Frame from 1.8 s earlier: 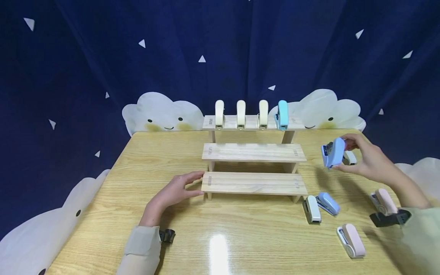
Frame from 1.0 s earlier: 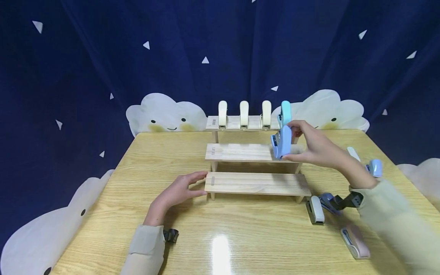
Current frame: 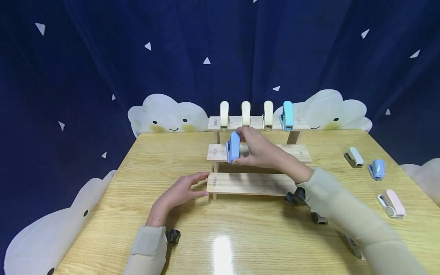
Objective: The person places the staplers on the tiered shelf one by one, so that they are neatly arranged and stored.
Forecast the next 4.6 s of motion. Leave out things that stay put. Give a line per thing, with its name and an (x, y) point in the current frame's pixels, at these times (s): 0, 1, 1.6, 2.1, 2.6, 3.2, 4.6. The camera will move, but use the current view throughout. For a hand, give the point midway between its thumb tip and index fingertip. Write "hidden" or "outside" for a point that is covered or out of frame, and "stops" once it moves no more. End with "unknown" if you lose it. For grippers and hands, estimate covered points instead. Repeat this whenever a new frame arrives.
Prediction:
large light blue stapler: (233, 147) (223, 147) stops
small white stapler: (320, 218) (320, 218) (320, 218) (320, 218) (320, 218) (320, 218) (326, 201)
right hand: (235, 148) (224, 148) (248, 144) (289, 154) (317, 182) (320, 203) (326, 202)

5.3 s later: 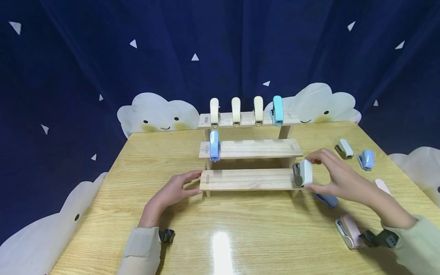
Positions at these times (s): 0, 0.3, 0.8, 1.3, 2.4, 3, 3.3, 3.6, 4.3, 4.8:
small white stapler: (303, 173) (292, 164) (271, 150) (251, 145) (238, 146) stops
right hand: (307, 173) (296, 164) (275, 150) (253, 145) (239, 145) (243, 144) (267, 147) (296, 155) (328, 188) (328, 197)

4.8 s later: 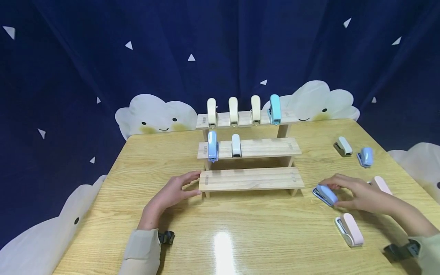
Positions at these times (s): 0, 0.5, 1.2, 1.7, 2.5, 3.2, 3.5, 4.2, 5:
small periwinkle blue stapler: (326, 196) (325, 195) (323, 177) (311, 159) (271, 144) (258, 143) stops
right hand: (327, 195) (327, 194) (329, 177) (317, 160) (275, 143) (259, 143) (258, 143) (262, 141) (313, 171)

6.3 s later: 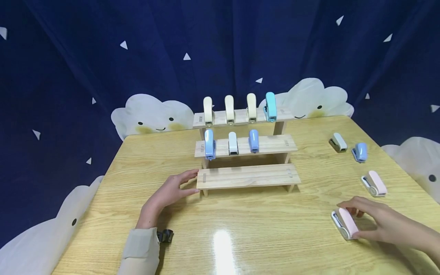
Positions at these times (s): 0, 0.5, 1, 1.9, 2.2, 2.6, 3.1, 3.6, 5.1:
pink and white stapler: (345, 224) (342, 222) (337, 209) (308, 164) (293, 150) (281, 142) (275, 140) stops
right hand: (346, 222) (342, 221) (339, 209) (313, 164) (298, 150) (284, 143) (276, 140) (276, 140) (359, 159)

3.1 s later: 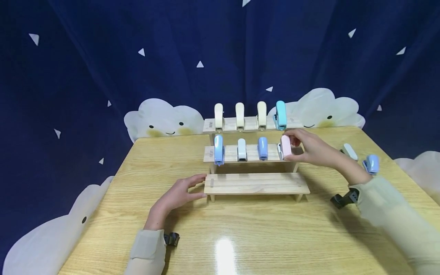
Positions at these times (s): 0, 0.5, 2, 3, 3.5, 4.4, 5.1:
pink and white stapler: (388, 194) (388, 194) (388, 194) (389, 196) (391, 197) (356, 181) (302, 180)
right hand: (286, 147) (285, 147) (371, 171) (387, 196) (389, 198) (361, 183) (306, 180)

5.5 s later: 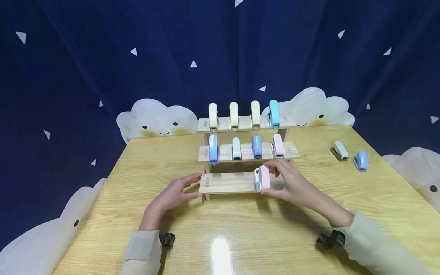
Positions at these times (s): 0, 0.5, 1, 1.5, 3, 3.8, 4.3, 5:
pink and white stapler: (262, 179) (233, 179) (220, 181) (218, 181) stops
right hand: (265, 179) (234, 180) (221, 181) (218, 181) (308, 148) (358, 152) (363, 159) (362, 162)

